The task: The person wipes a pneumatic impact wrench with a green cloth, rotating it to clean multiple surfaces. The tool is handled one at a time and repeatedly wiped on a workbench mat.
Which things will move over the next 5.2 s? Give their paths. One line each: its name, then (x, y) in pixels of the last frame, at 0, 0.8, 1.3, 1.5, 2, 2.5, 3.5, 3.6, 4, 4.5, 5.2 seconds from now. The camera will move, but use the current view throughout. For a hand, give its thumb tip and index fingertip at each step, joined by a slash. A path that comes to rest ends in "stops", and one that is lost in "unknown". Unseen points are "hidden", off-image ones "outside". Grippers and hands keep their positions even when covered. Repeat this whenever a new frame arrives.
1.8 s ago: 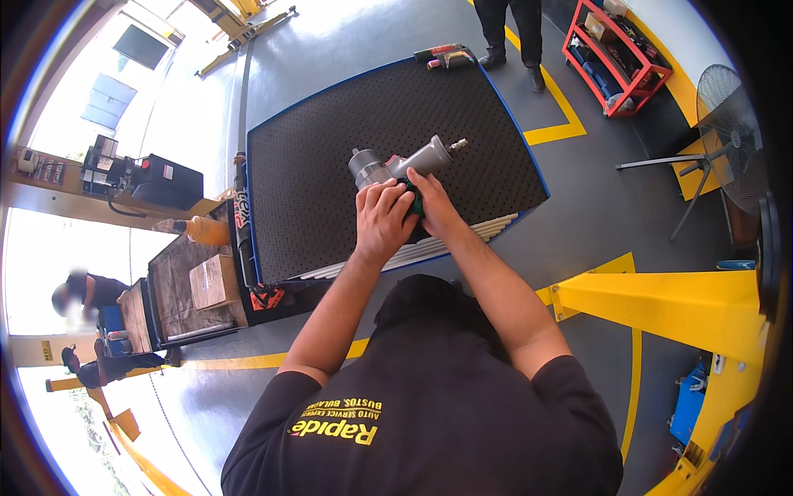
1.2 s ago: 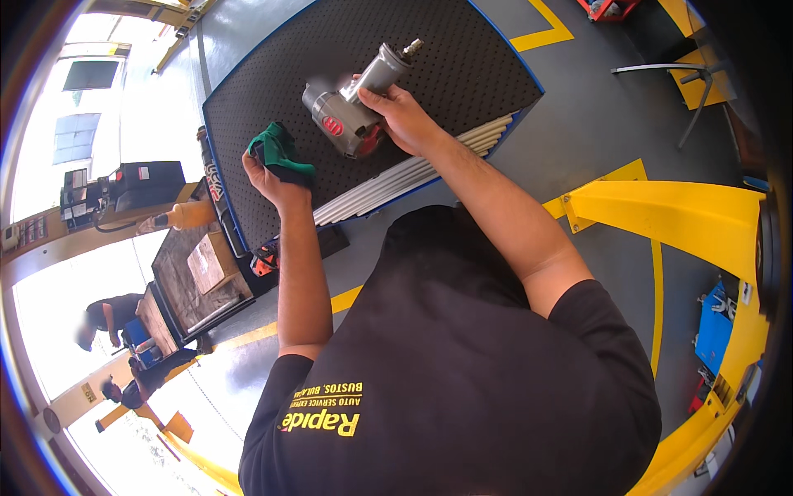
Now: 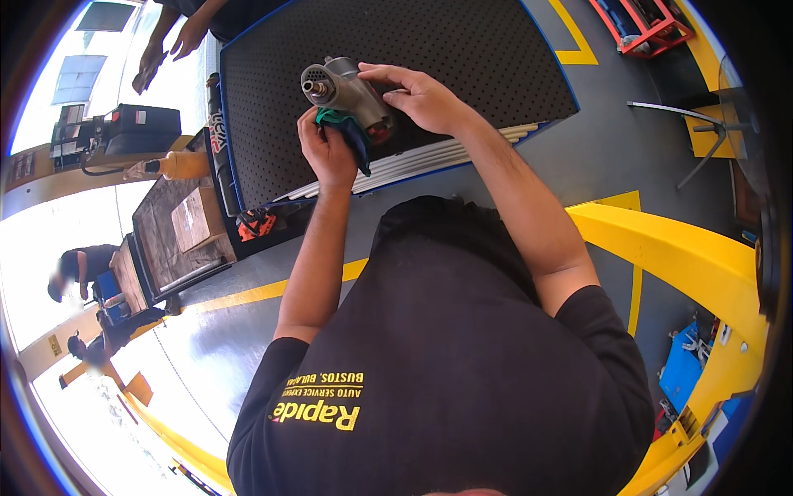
gray pneumatic impact wrench: (349, 97) (352, 92) (350, 93) (339, 86) (336, 97) (317, 103) (314, 125) (313, 125) (305, 131) (318, 124) (314, 126)
green and navy cloth: (347, 133) (390, 170) (381, 116) (375, 106) (372, 125) (342, 105) (432, 79) (401, 67) (322, 112) (386, 147) (319, 134)
left hand: (327, 122)/(324, 110) (392, 174)/(373, 153) (349, 97)/(322, 54) (358, 84)/(330, 51) (327, 104)/(301, 79) (317, 105)/(306, 89) (263, 157)/(267, 131) stops
right hand: (385, 98)/(359, 78) (424, 158)/(400, 148) (402, 136)/(396, 107) (368, 166)/(356, 139) (390, 134)/(378, 110) (351, 131)/(345, 95) (432, 70)/(427, 59) (397, 67)/(394, 51) (333, 129)/(318, 106) (404, 137)/(395, 128) (332, 167)/(314, 128)

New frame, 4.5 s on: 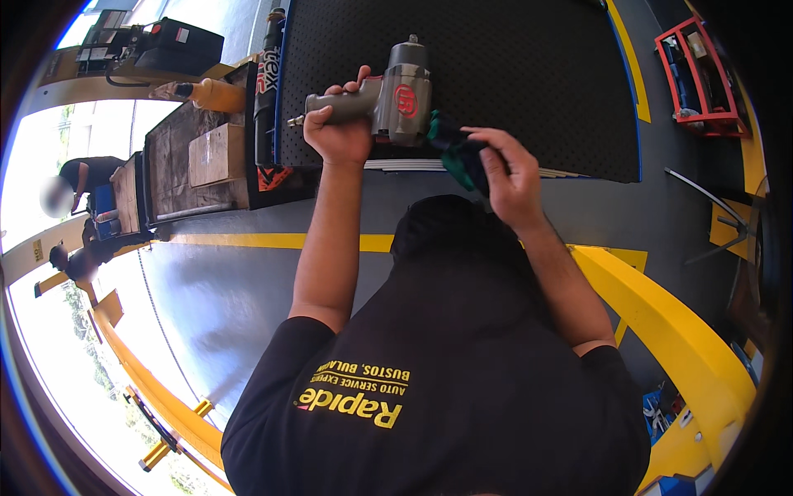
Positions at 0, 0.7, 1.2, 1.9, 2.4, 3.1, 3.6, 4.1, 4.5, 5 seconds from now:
gray pneumatic impact wrench: (388, 99) (383, 100) (382, 98) (389, 98) (388, 98) (382, 99) (358, 71) (410, 84) (400, 92) (418, 109)
green and navy cloth: (460, 151) (391, 112) (397, 110) (421, 133) (500, 104) (486, 103) (487, 108) (496, 110) (494, 58) (426, 47)
left hand: (324, 115)/(336, 87) (322, 115)/(335, 88) (322, 114)/(337, 87) (323, 113)/(336, 86) (325, 109)/(328, 88) (353, 121)/(359, 78) (387, 113)/(381, 99) (412, 117)/(409, 91) (410, 126)/(401, 86) (418, 135)/(414, 88)
right hand: (481, 149)/(475, 136) (394, 151)/(387, 104) (399, 156)/(385, 123) (446, 137)/(443, 128) (521, 111)/(525, 89) (506, 112)/(505, 95) (506, 117)/(504, 100) (523, 117)/(521, 93) (528, 53)/(508, 36) (424, 54)/(424, 50)

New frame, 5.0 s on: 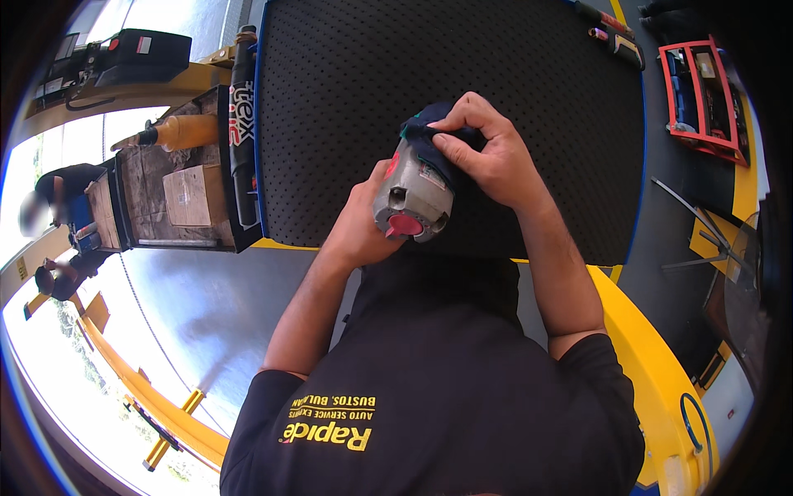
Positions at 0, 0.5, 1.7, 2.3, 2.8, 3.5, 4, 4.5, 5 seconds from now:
gray pneumatic impact wrench: (415, 186) (420, 191) (399, 180) (395, 169) (405, 162) (429, 146) (440, 138) (448, 137) (443, 132)
green and navy cloth: (436, 139) (435, 121) (452, 163) (439, 136) (418, 198) (392, 170) (395, 176) (472, 180) (397, 186)
left hand: (414, 223)/(413, 167) (420, 226)/(408, 170) (408, 223)/(408, 171) (408, 210)/(403, 172) (412, 207)/(413, 162) (427, 193)/(429, 157) (431, 182)/(435, 152) (435, 181)/(426, 146) (437, 190)/(427, 149)
right hand: (433, 153)/(433, 139) (434, 117)/(436, 109) (461, 145)/(454, 144) (439, 135)/(438, 125) (416, 211)/(414, 197) (384, 191)/(381, 191) (390, 191)/(386, 193) (507, 176)/(510, 172) (379, 196)/(387, 201)

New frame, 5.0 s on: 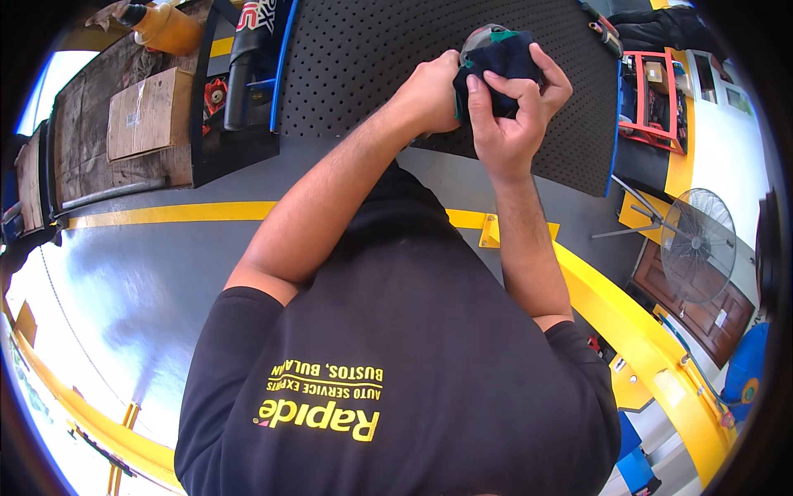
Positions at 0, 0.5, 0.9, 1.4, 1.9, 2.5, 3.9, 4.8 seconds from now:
gray pneumatic impact wrench: (486, 60) (482, 56) (480, 61) (481, 61) (481, 70) (456, 54) (435, 32) (417, 30)
green and navy cloth: (498, 72) (532, 94) (511, 52) (509, 58) (557, 91) (562, 82) (552, 60) (535, 62)
left hand: (469, 109)/(463, 73) (475, 91)/(478, 72) (479, 96)/(476, 76) (476, 101)/(466, 78) (462, 101)/(460, 75) (437, 98)/(436, 96) (427, 67)/(433, 60) (418, 64)/(401, 76)
right hand: (468, 82)/(485, 83) (568, 100)/(571, 100) (525, 53)/(539, 47) (499, 64)/(525, 50) (590, 92)/(584, 73) (583, 83)/(580, 72) (587, 62)/(568, 43) (549, 65)/(539, 56)

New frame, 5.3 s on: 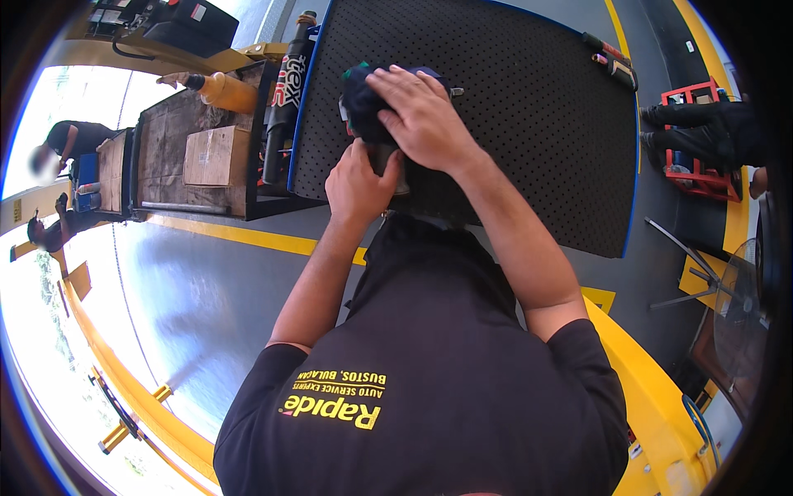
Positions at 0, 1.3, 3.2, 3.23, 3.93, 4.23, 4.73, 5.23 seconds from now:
gray pneumatic impact wrench: (384, 122) (391, 115) (391, 115) (391, 115) (391, 115) (391, 115) (388, 114) (391, 85)
green and navy cloth: (372, 99) (503, 103) (428, 151) (426, 152) (376, 153) (410, 192) (543, 167) (529, 165)
left hand: (397, 156)/(370, 153) (363, 145)/(365, 152) (354, 146)/(351, 156) (354, 146)/(351, 157) (337, 152)/(338, 156) (328, 146)/(328, 148) (392, 165)/(363, 159) (331, 84)/(349, 83)
right hand: (395, 100)/(382, 72) (519, 102)/(512, 86) (440, 166)/(428, 157) (444, 163)/(433, 153) (380, 178)/(367, 168) (433, 208)/(419, 210) (561, 177)/(554, 160) (549, 173)/(544, 156)

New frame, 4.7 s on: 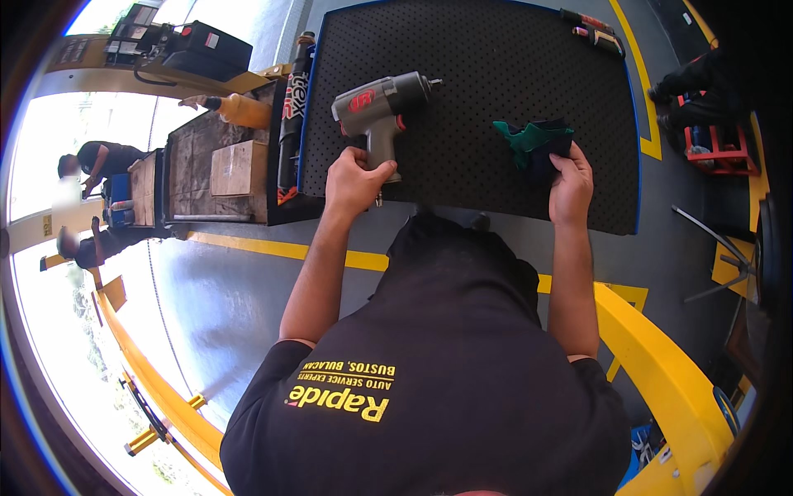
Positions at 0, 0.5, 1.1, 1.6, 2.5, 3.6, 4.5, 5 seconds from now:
gray pneumatic impact wrench: (378, 113) (370, 85) (371, 64) (379, 71) (390, 77) (396, 75) (388, 90) (422, 78)
green and navy cloth: (535, 146) (520, 145) (527, 144) (399, 47) (394, 85) (393, 41) (358, 87) (374, 80)
left hand: (390, 160)/(365, 158) (320, 91)/(339, 89) (374, 50)/(360, 43) (395, 76)/(382, 64) (405, 87)/(372, 44) (407, 89)/(382, 59) (411, 90)/(392, 64) (426, 89)/(405, 63)
right hand: (555, 154)/(545, 138) (542, 150)/(533, 134) (550, 148)/(541, 129) (423, 53)/(409, 29) (407, 75)/(394, 66) (399, 16)/(397, 18) (356, 91)/(347, 65) (375, 77)/(360, 57)

